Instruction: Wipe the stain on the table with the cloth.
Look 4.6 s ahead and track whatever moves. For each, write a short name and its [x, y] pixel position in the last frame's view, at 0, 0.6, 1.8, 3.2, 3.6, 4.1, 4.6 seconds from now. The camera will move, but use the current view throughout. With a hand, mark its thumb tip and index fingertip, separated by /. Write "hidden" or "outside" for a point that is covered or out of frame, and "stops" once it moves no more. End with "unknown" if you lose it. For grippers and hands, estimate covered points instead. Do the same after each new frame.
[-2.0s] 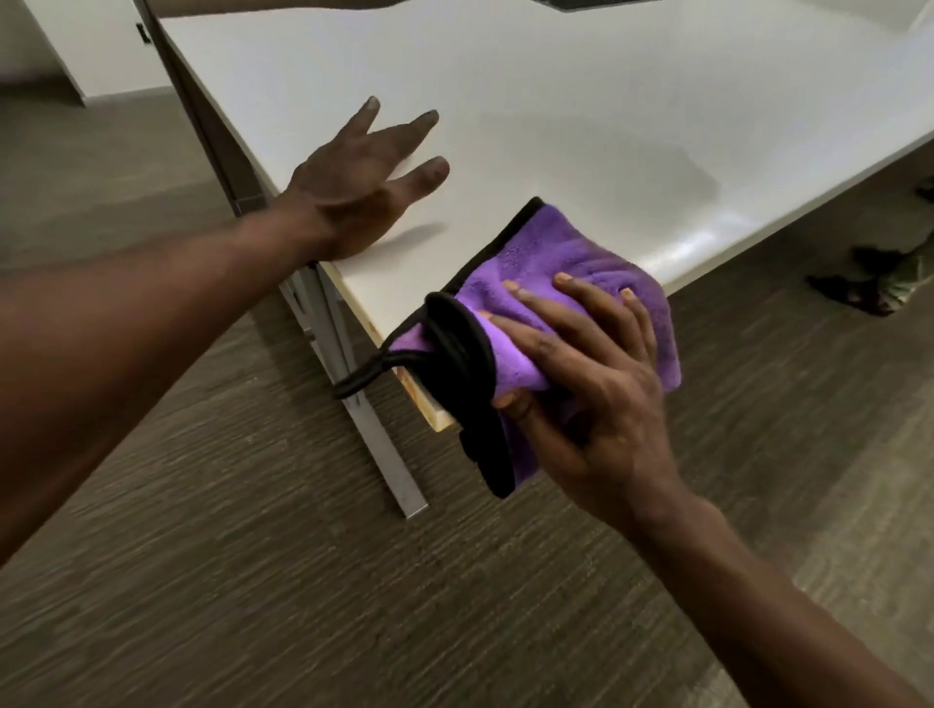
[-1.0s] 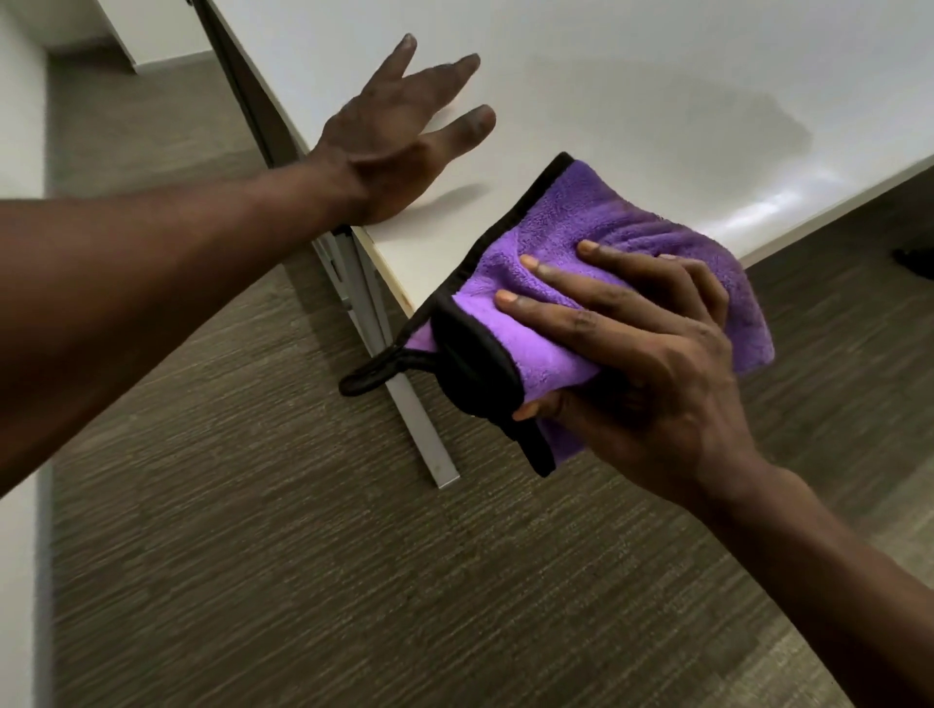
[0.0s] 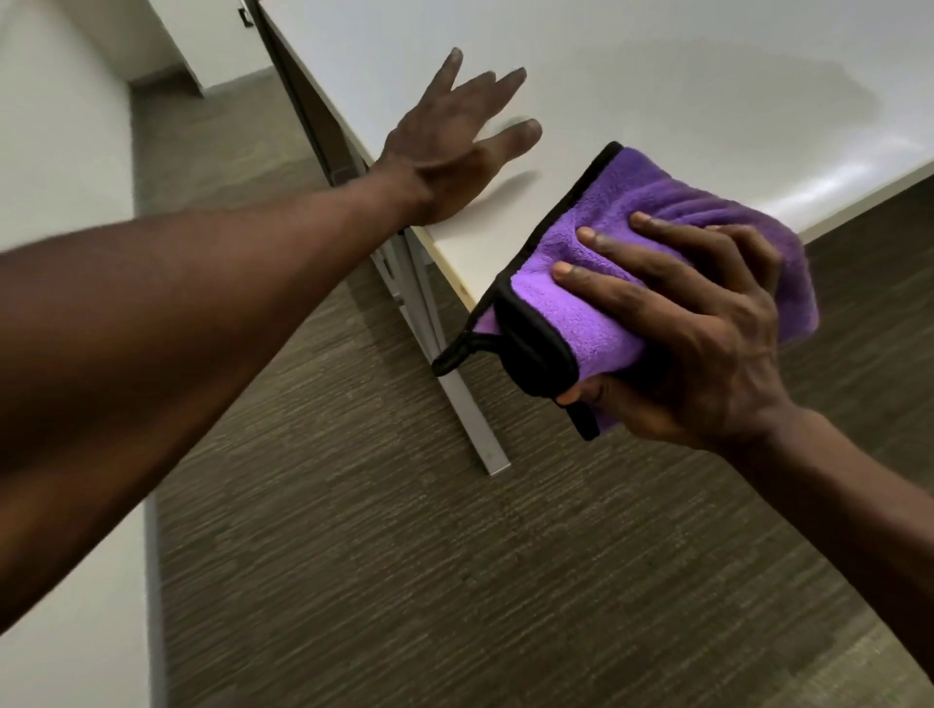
purple cloth with black trim: [642, 277] [645, 276] [596, 290] [579, 307] [669, 271] [658, 280] [616, 297]
right hand: [561, 378]/[569, 266] [573, 379]/[591, 253] [515, 401]/[529, 286] [495, 397]/[504, 294] [613, 347]/[616, 242] [610, 352]/[590, 254] [549, 375]/[536, 274]

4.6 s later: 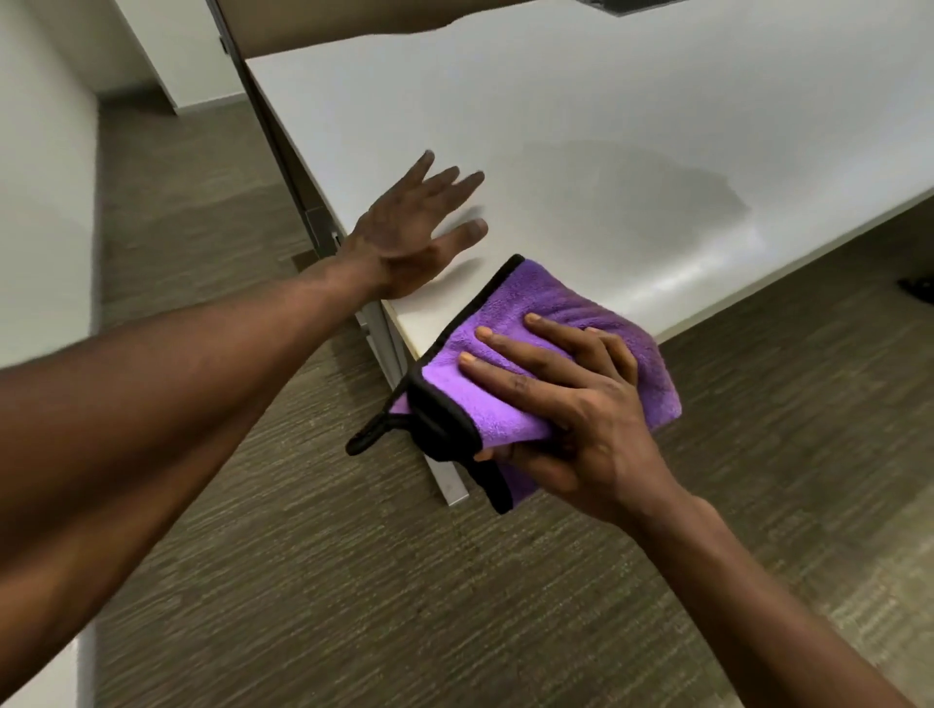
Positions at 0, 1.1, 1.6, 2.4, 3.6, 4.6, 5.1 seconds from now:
purple cloth with black trim: [537, 374] [546, 369] [492, 383] [467, 388] [469, 390] [486, 393] [480, 403]
left hand: [482, 226]/[477, 181] [469, 225]/[473, 186] stops
right hand: [483, 435]/[477, 350] [511, 431]/[525, 347] [455, 394]/[481, 361] [437, 386]/[478, 361] [439, 413]/[463, 357] [453, 419]/[479, 369] [451, 452]/[484, 380]

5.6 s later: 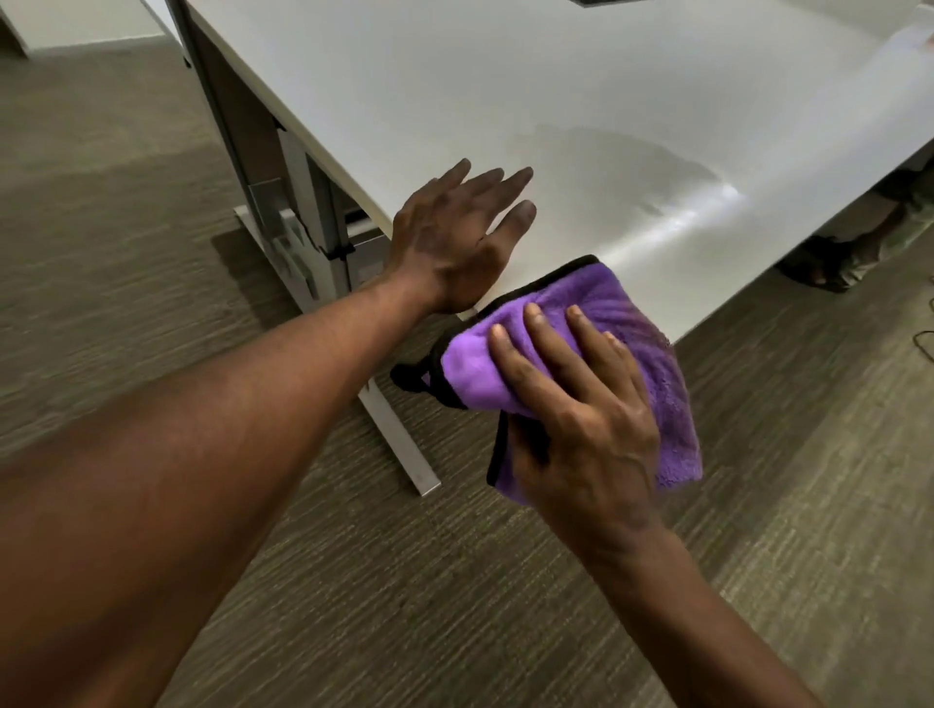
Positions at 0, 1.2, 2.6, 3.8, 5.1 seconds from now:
purple cloth with black trim: [576, 377] [592, 380] [555, 369] [620, 372] [638, 334]
right hand: [515, 410]/[511, 343] [542, 459]/[562, 435] [511, 369]/[506, 318] [584, 396]/[560, 327] [608, 323]/[612, 264]

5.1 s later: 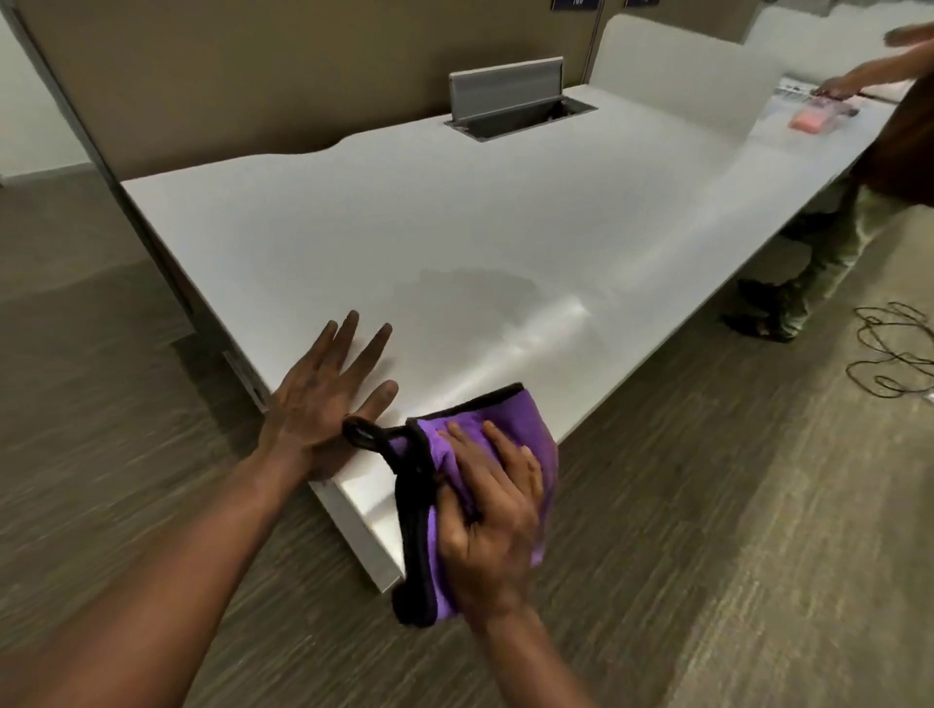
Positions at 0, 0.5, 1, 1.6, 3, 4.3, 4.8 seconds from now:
purple cloth with black trim: [470, 489] [428, 521] [442, 522] [419, 529] [435, 518] [550, 433] [563, 381]
left hand: [388, 382]/[381, 324] [390, 383]/[385, 323] [386, 376]/[382, 324] [387, 373]/[377, 322] [379, 353]/[364, 314] [388, 367]/[375, 318] [387, 365]/[367, 314]
right hand: [445, 481]/[446, 428] [355, 571]/[334, 514] [416, 579]/[389, 537] [344, 525]/[356, 484] [386, 597]/[359, 548] [549, 433]/[524, 396] [526, 352]/[525, 310]

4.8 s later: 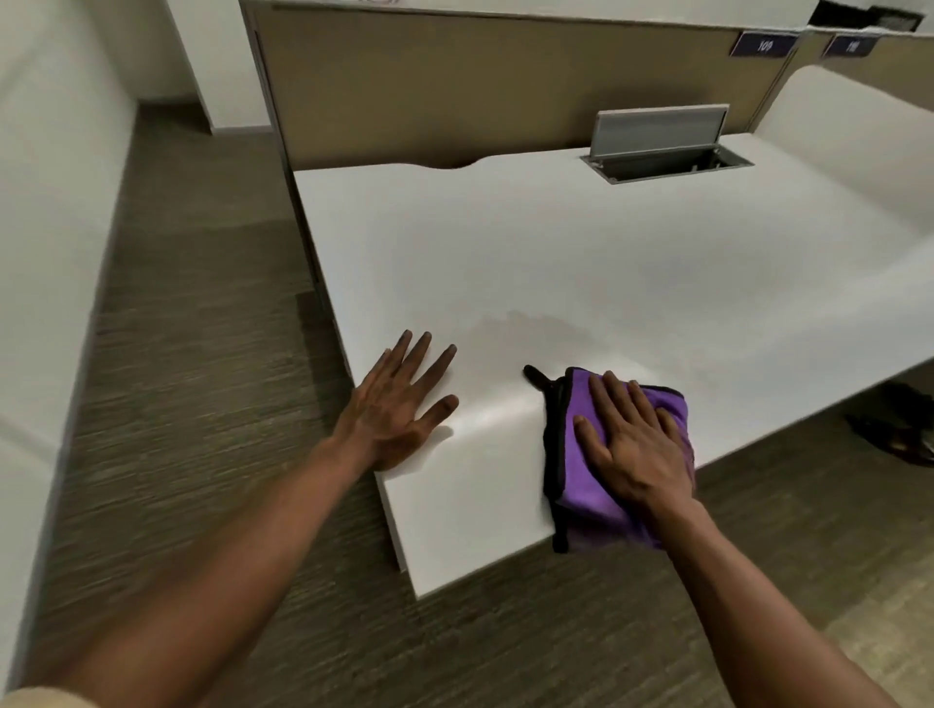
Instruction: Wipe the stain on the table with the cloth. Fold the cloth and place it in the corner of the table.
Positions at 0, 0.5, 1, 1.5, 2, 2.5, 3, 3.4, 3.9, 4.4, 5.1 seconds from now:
purple cloth with black trim: [613, 457] [610, 440] [532, 340] [455, 376] [519, 446] [531, 389] [512, 415] [506, 397] [496, 354] [486, 377] [455, 386]
left hand: [452, 395]/[448, 343] [447, 390]/[443, 339] [454, 387]/[433, 326] [465, 413]/[437, 348] [487, 427]/[444, 368] [516, 418]/[466, 395] [486, 412]/[485, 393] [515, 381]/[493, 374] [355, 355]/[359, 352] [414, 397]/[396, 382] [398, 430]/[398, 430]
right hand: [583, 419]/[596, 375] [552, 429]/[593, 370] [492, 319]/[515, 286] [404, 393]/[389, 340] [466, 447]/[426, 446] [520, 325]/[489, 353] [485, 422]/[486, 318] [509, 360]/[496, 292] [593, 273]/[567, 248] [531, 314]/[505, 302] [427, 449]/[416, 408]

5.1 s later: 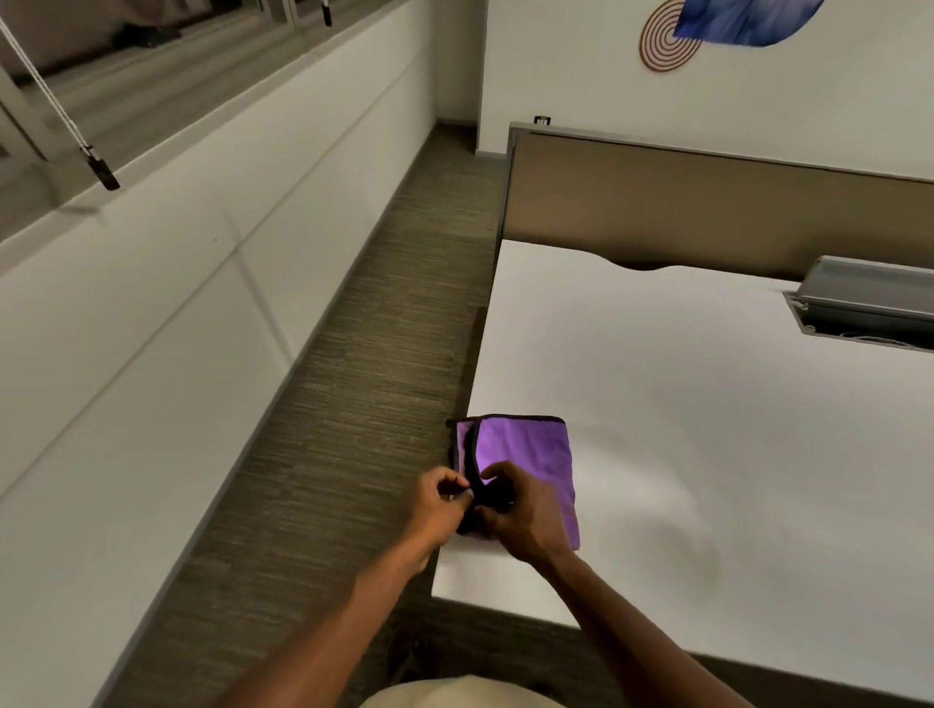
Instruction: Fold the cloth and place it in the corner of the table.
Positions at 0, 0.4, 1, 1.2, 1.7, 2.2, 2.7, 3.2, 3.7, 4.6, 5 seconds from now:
purple cloth with black trim: [517, 476] [507, 477] [512, 481] [511, 481] [505, 472] [498, 477] [501, 486] [502, 483] [505, 485] [505, 459] [542, 413]
left hand: [466, 485]/[467, 485] [461, 497]/[458, 499] [486, 439]/[454, 419] [480, 442]/[453, 416] [462, 428]/[461, 388] [465, 483]/[431, 442] [459, 529]/[440, 473] [490, 471]/[485, 431] [490, 466]/[495, 431] [545, 427]/[552, 416] [555, 359]/[558, 349]
right hand: [476, 509]/[483, 477] [490, 499]/[497, 477] [548, 442]/[542, 408] [544, 429]/[536, 420] [535, 409]/[524, 406] [526, 466]/[536, 458] [558, 550]/[561, 542] [505, 465]/[516, 431] [533, 517]/[552, 508] [583, 405]/[611, 395] [586, 417]/[582, 406]

